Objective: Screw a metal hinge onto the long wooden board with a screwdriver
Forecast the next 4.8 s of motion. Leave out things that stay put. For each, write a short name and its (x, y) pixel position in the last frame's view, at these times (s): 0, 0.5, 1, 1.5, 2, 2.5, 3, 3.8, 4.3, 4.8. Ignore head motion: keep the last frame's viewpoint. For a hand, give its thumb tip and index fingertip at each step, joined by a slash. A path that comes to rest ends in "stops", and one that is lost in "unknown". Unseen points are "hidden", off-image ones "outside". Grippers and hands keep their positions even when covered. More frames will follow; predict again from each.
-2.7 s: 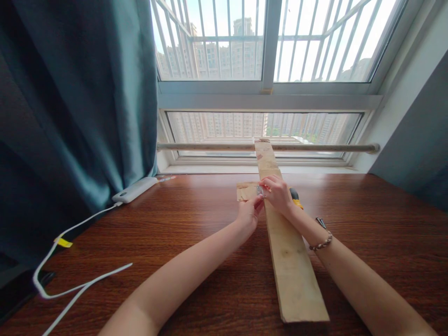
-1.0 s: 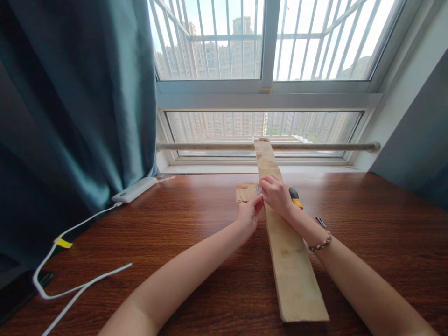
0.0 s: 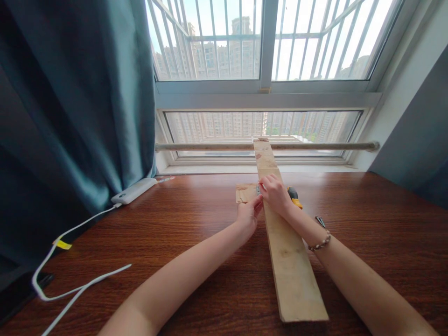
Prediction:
right hand: (261, 184)/(259, 188) (262, 184)/(259, 187) (263, 184)/(261, 187) (263, 183)/(262, 185) (262, 187)/(260, 189) (264, 184)/(263, 185) (264, 183)/(262, 185) (261, 185)/(259, 189) (272, 173)/(270, 175) (295, 201)/(299, 201)

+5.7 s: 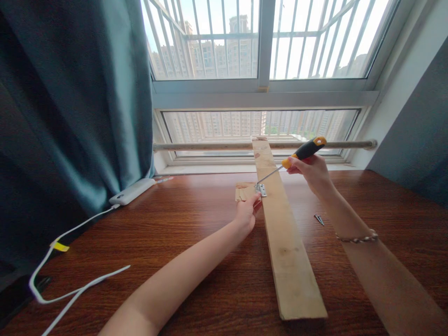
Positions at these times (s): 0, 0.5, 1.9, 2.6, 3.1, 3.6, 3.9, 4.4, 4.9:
black and yellow screwdriver: (295, 158) (293, 160) (283, 163) (274, 160) (271, 149) (262, 153) (274, 156) (270, 158) (277, 156)
right hand: (289, 158)/(291, 159) (283, 163)/(285, 166) (273, 167)/(287, 162) (267, 161)/(279, 155) (270, 149)/(278, 147) (261, 165)/(268, 157) (260, 158)/(272, 166) (266, 172)/(267, 168) (265, 159)/(270, 168)

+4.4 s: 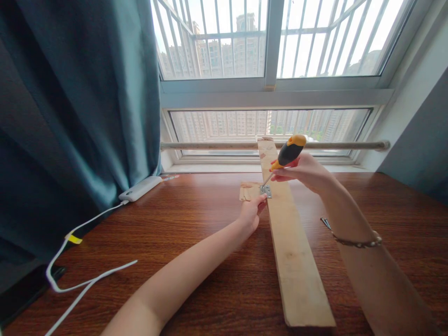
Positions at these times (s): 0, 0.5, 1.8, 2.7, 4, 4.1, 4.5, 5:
black and yellow screwdriver: (283, 160) (290, 156) (291, 157) (292, 155) (289, 157) (290, 157) (283, 155) (291, 156)
right hand: (272, 173)/(273, 169) (271, 159)/(276, 169) (269, 160)/(288, 170) (274, 158)/(280, 153) (272, 164)/(278, 162) (270, 161)/(283, 165) (276, 166)/(275, 156) (273, 158)/(282, 162)

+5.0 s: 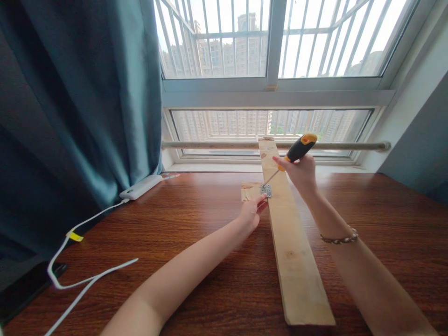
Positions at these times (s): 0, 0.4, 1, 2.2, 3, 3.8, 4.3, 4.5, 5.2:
black and yellow screwdriver: (292, 156) (286, 156) (284, 155) (288, 158) (288, 159) (289, 159) (316, 144) (337, 160) (317, 225)
right hand: (274, 158)/(283, 162) (284, 162)/(283, 151) (281, 164)/(279, 152) (275, 158)/(282, 161) (275, 157)/(283, 161) (279, 163)/(286, 165) (310, 136)/(312, 145) (327, 144)/(330, 153) (298, 208)/(308, 211)

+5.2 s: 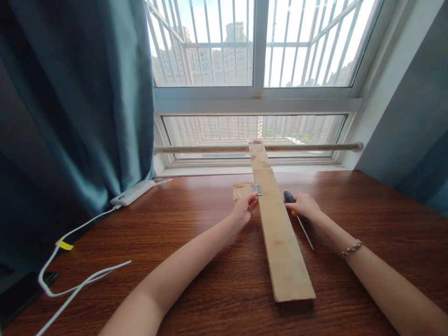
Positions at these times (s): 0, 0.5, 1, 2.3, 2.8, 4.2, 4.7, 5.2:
black and yellow screwdriver: (294, 212) (295, 213) (294, 207) (294, 207) (294, 207) (305, 182) (294, 166) (287, 168)
small dark screw: hidden hidden (310, 214) (262, 188) (259, 191) stops
right hand: (286, 204)/(295, 207) (285, 204)/(296, 208) (309, 210)/(311, 210) (265, 189)/(262, 187) (263, 192)/(258, 191) (299, 172)/(301, 180) (294, 160)/(300, 161) (283, 166)/(296, 161)

